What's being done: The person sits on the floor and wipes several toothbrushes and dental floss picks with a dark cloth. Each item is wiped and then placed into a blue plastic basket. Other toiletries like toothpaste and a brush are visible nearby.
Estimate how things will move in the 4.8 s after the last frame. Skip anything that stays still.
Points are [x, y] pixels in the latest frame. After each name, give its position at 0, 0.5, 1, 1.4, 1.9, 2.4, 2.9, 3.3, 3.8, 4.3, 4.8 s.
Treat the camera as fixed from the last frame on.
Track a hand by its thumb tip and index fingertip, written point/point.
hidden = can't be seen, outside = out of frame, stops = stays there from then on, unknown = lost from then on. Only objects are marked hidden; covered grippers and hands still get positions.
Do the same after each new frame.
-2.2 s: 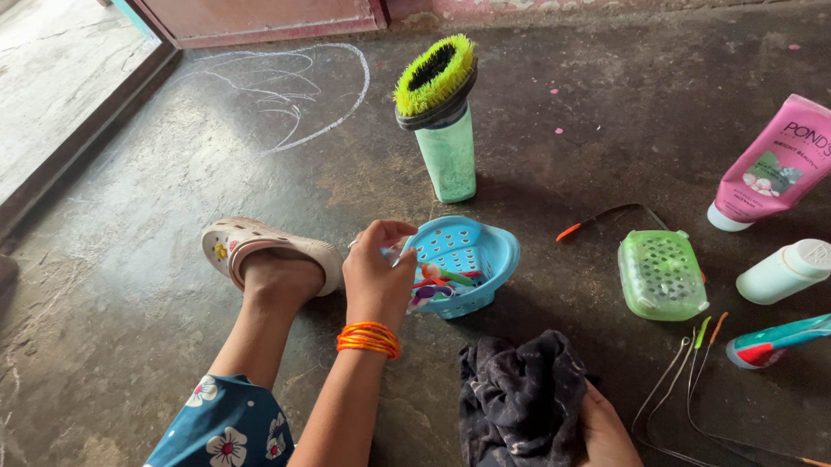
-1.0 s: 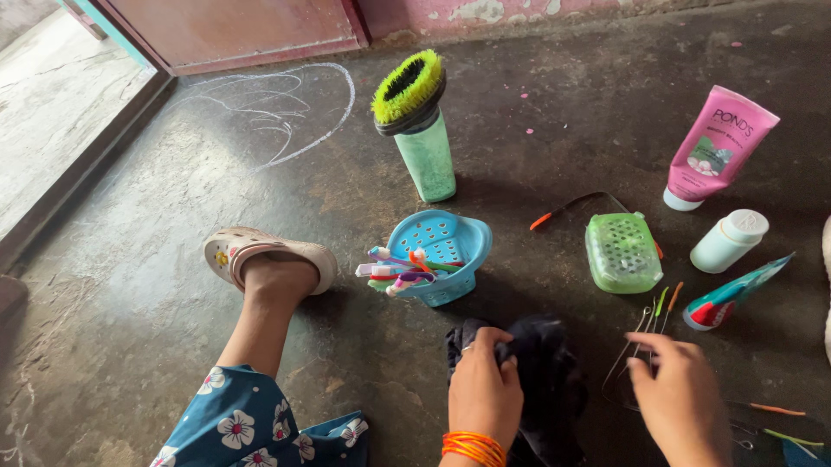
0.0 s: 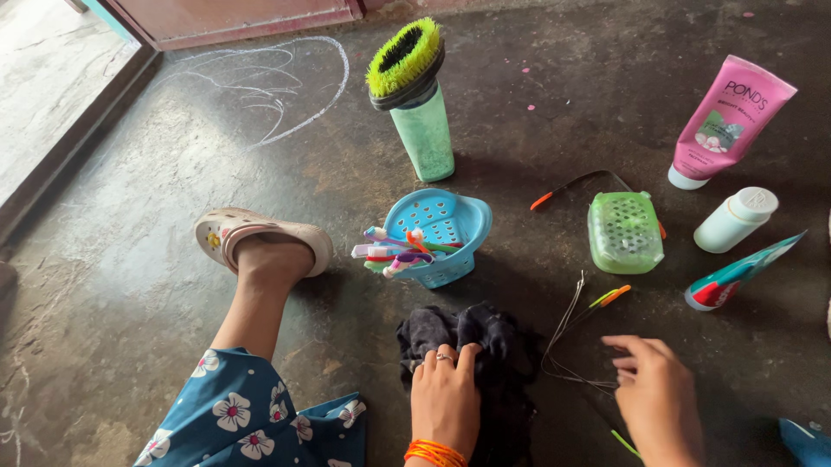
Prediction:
dark cloth: [478, 363] [483, 371] [482, 374] [474, 376] [455, 382] [458, 383] [464, 386] [465, 373] [468, 366] stops
metal tongue cleaner with orange tips: [561, 350] [553, 361] [562, 357] [546, 326] [528, 334] [554, 328] [535, 345] [541, 359] [560, 354] [560, 358] [542, 345]
left hand: [467, 378]/[474, 345] [471, 387]/[477, 352] [467, 364]/[441, 336] [442, 347]/[437, 349] [507, 423]/[494, 413] [477, 414]/[461, 393] [500, 439]/[475, 435] [494, 425]/[490, 392] [504, 422]/[498, 393] [501, 431]/[487, 405] [509, 416]/[501, 389]
right hand: [627, 378]/[606, 337] [577, 393]/[595, 392] [586, 383]/[595, 384] [556, 342]/[565, 340] [523, 365]/[510, 360] [546, 355]/[537, 358] [523, 380]/[516, 376] [522, 390]/[518, 390] [540, 382]/[534, 383] [541, 377]/[532, 383] [529, 371]/[525, 371]

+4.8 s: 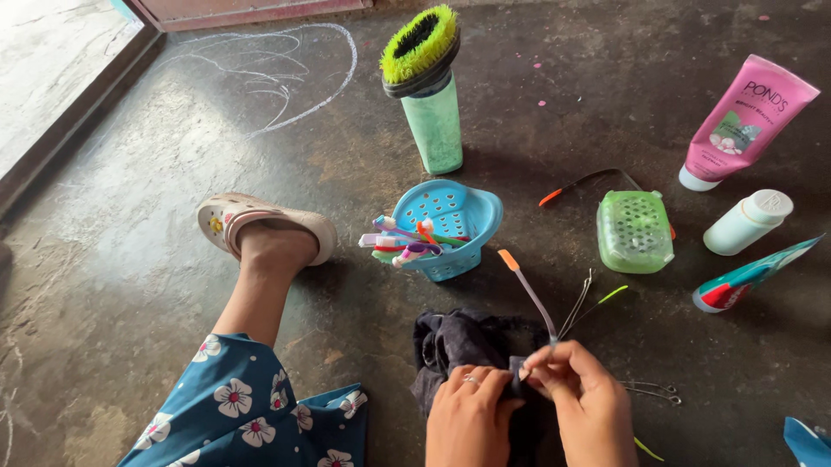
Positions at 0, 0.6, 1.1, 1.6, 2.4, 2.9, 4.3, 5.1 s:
dark cloth: [473, 355] [478, 357] [486, 370] [479, 363] [476, 362] [491, 375] [494, 370] [484, 395]
metal tongue cleaner with orange tips: [552, 337] [572, 323] [599, 322] [549, 331] [512, 347] [458, 313] [484, 325] [541, 315]
left hand: [516, 407]/[508, 380] [499, 391]/[484, 365] [484, 405]/[475, 385] [508, 416]/[498, 387] [508, 398]/[498, 381] [483, 364]/[484, 365] [515, 373]/[512, 366] [545, 354]/[535, 340]
right hand: [537, 363]/[534, 362] [551, 357]/[549, 356] [568, 349]/[562, 346] [536, 366]/[534, 360] [516, 367]/[517, 353] [521, 400]/[526, 393] [522, 396]/[550, 386] [547, 402]/[543, 385]

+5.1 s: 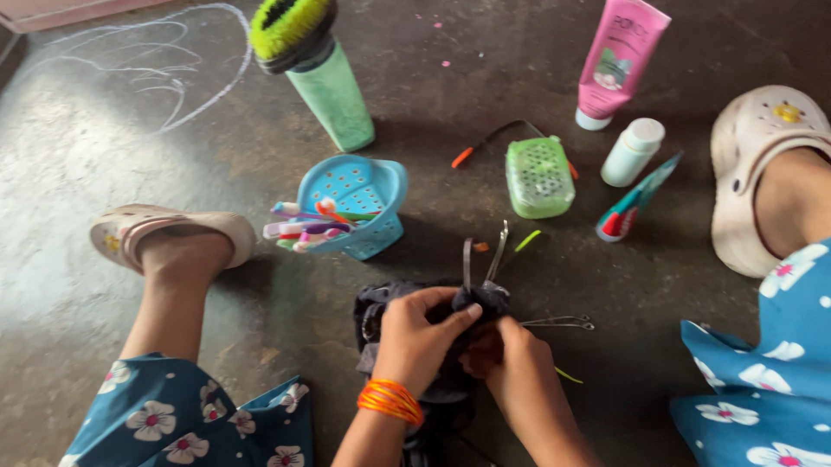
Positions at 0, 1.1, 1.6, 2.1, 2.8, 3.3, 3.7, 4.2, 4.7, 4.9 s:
dark cloth: [422, 357] [453, 361] [455, 354] [442, 339] [455, 339] [450, 350] [451, 347] [454, 332] [450, 341] [442, 327]
metal tongue cleaner with orange tips: [467, 272] [452, 268] [457, 269] [451, 288] [451, 271] [456, 280] [460, 284] [440, 320] [439, 320] [424, 327]
left hand: [472, 308]/[464, 297] [464, 273]/[460, 267] [463, 265]/[457, 256] [445, 262]/[445, 259] [448, 279]/[460, 286] [438, 275]/[453, 287] [440, 283]/[454, 296] [429, 250]/[449, 266] [432, 278]/[452, 293] [405, 259]/[422, 271]
right hand: [484, 352]/[478, 337] [471, 343]/[474, 333] [467, 341]/[470, 330] [466, 345]/[470, 338] [493, 333]/[484, 318] [495, 356]/[481, 335] [492, 352]/[471, 329] [500, 362]/[472, 343] [479, 375]/[459, 372] [479, 389]/[443, 371]

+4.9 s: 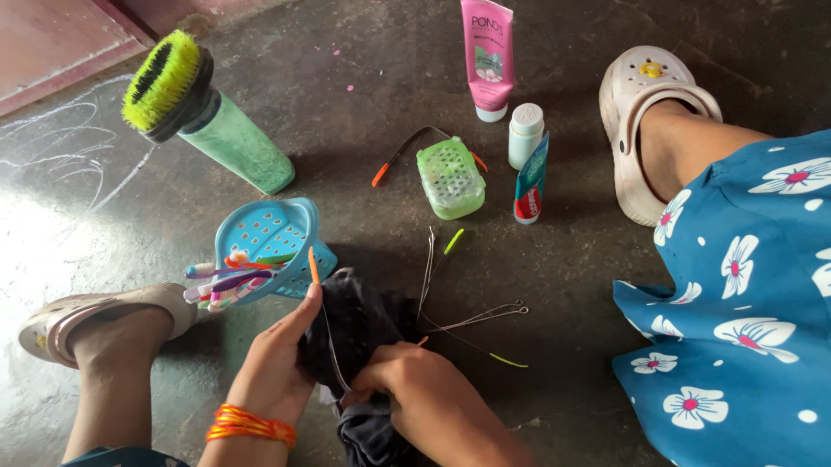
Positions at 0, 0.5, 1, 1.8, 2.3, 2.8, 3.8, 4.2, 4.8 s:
dark cloth: [361, 350] [354, 370] [364, 375] [356, 374] [361, 372] [362, 364] [378, 359] [378, 354] [380, 378]
metal tongue cleaner with orange tips: [335, 357] [367, 338] [375, 350] [371, 344] [375, 339] [382, 345] [395, 343] [396, 336] [402, 346]
left hand: [307, 293]/[333, 299] [316, 316]/[332, 317] [333, 315]/[339, 294] [313, 306]/[307, 296] [333, 313]/[352, 307] [325, 289]/[348, 290] [368, 269]/[382, 284] [349, 255]/[367, 268] [384, 301]/[396, 307]
right hand: [395, 406]/[355, 398] [369, 356]/[355, 339] [383, 363]/[360, 334] [381, 355]/[353, 338] [385, 344]/[363, 346] [383, 344]/[363, 348] [395, 332]/[374, 337] [395, 336]/[372, 345] [398, 331]/[382, 346]

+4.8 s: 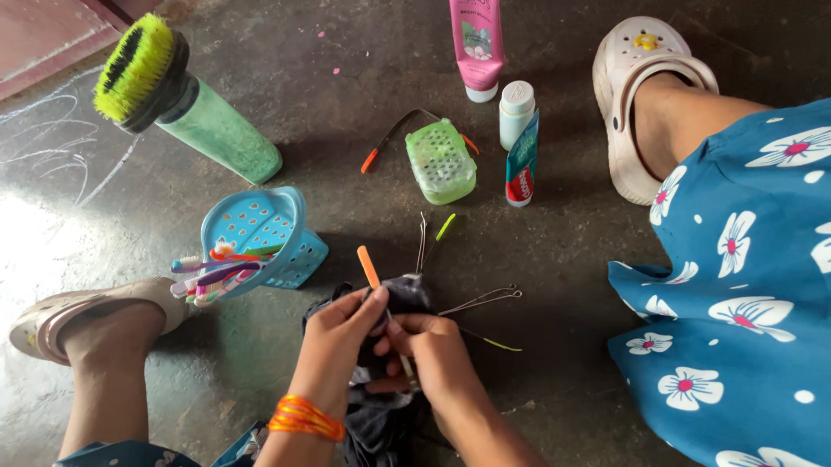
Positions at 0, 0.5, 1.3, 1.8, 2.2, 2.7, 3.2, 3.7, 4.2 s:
dark cloth: [374, 370] [356, 385] [340, 365] [330, 358] [303, 362] [318, 368] [271, 358] [271, 358] [364, 333]
metal tongue cleaner with orange tips: [396, 337] [393, 375] [377, 364] [382, 321] [411, 324] [415, 352] [404, 293] [201, 329] [229, 287]
left hand: [376, 292]/[389, 297] [388, 341]/[389, 340] [394, 394]/[382, 379] [372, 359]/[359, 345] [394, 382]/[373, 361] [365, 378]/[364, 361] [377, 368]/[334, 315] [219, 321]/[204, 300] [250, 280]/[245, 271]
right hand: [391, 322]/[376, 338] [387, 293]/[391, 315] [389, 278]/[384, 272] [432, 226]/[423, 224] [410, 294]/[408, 310] [406, 294]/[412, 316] [415, 250]/[407, 262] [349, 263]/[352, 284] [416, 328]/[425, 302]

